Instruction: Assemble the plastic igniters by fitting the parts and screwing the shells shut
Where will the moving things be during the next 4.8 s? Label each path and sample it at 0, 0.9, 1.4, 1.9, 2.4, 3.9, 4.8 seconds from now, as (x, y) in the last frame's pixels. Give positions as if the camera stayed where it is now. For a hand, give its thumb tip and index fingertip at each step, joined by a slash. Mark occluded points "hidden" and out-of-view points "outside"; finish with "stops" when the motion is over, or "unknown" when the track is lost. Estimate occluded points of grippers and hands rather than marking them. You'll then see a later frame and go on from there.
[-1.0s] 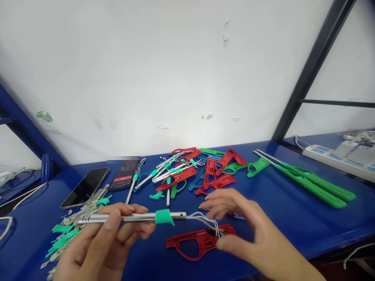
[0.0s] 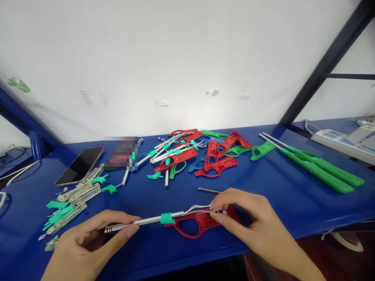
metal igniter tube with teal collar and wires: (155, 219) (166, 215) (161, 219) (156, 219) (157, 220) (167, 221) (169, 223)
right hand: (213, 212)/(212, 215) (209, 216)/(207, 220) (208, 216)/(207, 221) (207, 219)/(206, 222) (205, 219)/(206, 222) (212, 212)/(209, 219) (208, 214)/(204, 214)

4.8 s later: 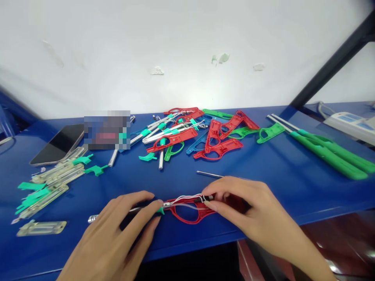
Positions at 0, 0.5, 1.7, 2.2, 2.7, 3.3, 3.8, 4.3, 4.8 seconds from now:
metal igniter tube with teal collar and wires: (161, 208) (161, 208) (162, 210) (157, 210) (117, 208) (130, 195) (132, 195) (133, 196) (158, 197)
left hand: (151, 223)/(160, 204) (152, 221)/(160, 205) (151, 221)/(162, 206) (156, 218)/(168, 196) (184, 197)/(190, 203) (183, 192)/(187, 201) (184, 194)/(189, 198) (182, 203)/(194, 198) (177, 198)/(187, 198)
right hand: (206, 199)/(202, 200) (205, 199)/(197, 191) (208, 199)/(203, 204) (212, 209)/(209, 202) (213, 210)/(212, 213) (213, 212)/(210, 215) (212, 211)/(210, 213) (213, 214)/(211, 214) (212, 215)/(205, 207)

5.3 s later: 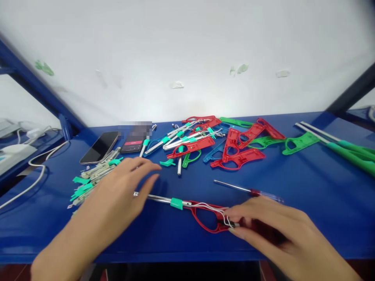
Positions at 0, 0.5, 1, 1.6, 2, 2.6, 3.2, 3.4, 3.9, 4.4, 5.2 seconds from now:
metal igniter tube with teal collar and wires: (171, 201) (170, 202) (171, 200) (156, 197) (158, 196) (161, 196) (169, 200) (171, 197) (173, 198) (181, 190) (180, 186)
red plastic igniter shell half: (221, 219) (222, 220) (221, 218) (224, 220) (225, 219) (225, 220) (228, 222) (229, 221) (229, 222) (232, 224) (228, 222)
teal plastic trigger: (126, 171) (124, 171) (153, 189) (211, 216) (214, 215) (217, 216) (223, 220) (225, 219) (225, 221) (228, 221) (222, 217)
left hand: (154, 175)/(159, 170) (126, 169)/(126, 171) (155, 196)/(157, 181) (194, 212)/(206, 208) (193, 213)/(208, 215) (195, 214)/(209, 221) (211, 219)/(219, 221) (208, 219)/(222, 218) (192, 224)/(224, 219) (189, 222)/(229, 217) (204, 210)/(224, 213)
right hand: (232, 226)/(224, 217) (228, 226)/(223, 223) (230, 225)/(224, 222) (228, 224)/(219, 204) (230, 223)/(222, 200) (229, 224)/(221, 206) (232, 221)/(224, 213) (234, 223)/(223, 213) (234, 223)/(226, 217) (236, 227)/(227, 219) (231, 227)/(230, 219)

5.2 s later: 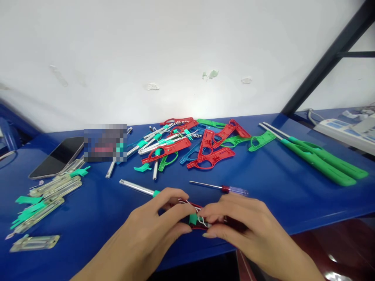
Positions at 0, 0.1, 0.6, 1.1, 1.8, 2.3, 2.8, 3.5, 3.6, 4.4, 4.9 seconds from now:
metal igniter tube with teal collar and wires: (152, 193) (149, 191) (136, 187) (137, 189) (137, 190) (139, 192) (140, 194) (140, 195) (140, 195) (139, 201) (137, 200)
red plastic igniter shell half: (200, 223) (199, 223) (198, 224) (197, 223) (198, 222) (198, 223) (201, 224) (201, 226) (201, 226) (213, 223) (212, 223)
left hand: (177, 215)/(196, 215) (173, 211)/(191, 210) (176, 203)/(185, 204) (175, 203)/(186, 206) (176, 211)/(189, 206) (182, 231)/(198, 210) (183, 227)/(198, 218) (168, 223)/(196, 225) (168, 224)/(196, 225) (173, 224)/(198, 221) (184, 220)/(197, 220)
right hand: (202, 227)/(201, 220) (202, 226)/(201, 219) (202, 227)/(200, 220) (203, 227)/(200, 221) (202, 227)/(201, 220) (201, 225)/(200, 219) (204, 218)/(199, 220) (204, 218)/(198, 224) (204, 219)/(199, 224) (203, 231)/(197, 220) (203, 231)/(200, 221)

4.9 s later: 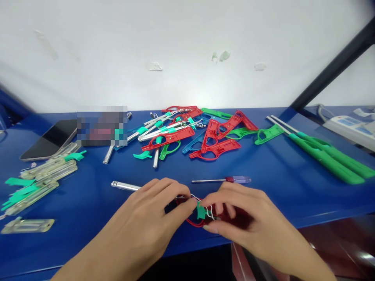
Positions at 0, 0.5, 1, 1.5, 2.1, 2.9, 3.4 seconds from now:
metal igniter tube with teal collar and wires: (136, 188) (125, 199) (123, 208) (126, 209) (122, 212) (104, 217) (108, 214)
red plastic igniter shell half: (216, 215) (220, 217) (221, 216) (225, 216) (224, 214) (212, 220) (215, 218)
left hand: (187, 211)/(200, 210) (188, 210)/(194, 210) (190, 210)/(189, 223) (191, 217)/(197, 218) (185, 219)/(198, 214) (177, 207)/(188, 217) (181, 208)/(189, 216)
right hand: (204, 222)/(202, 212) (208, 226)/(204, 210) (220, 220)/(216, 206) (216, 221)/(213, 212) (216, 224)/(215, 210) (200, 221)/(195, 216) (202, 218)/(200, 213)

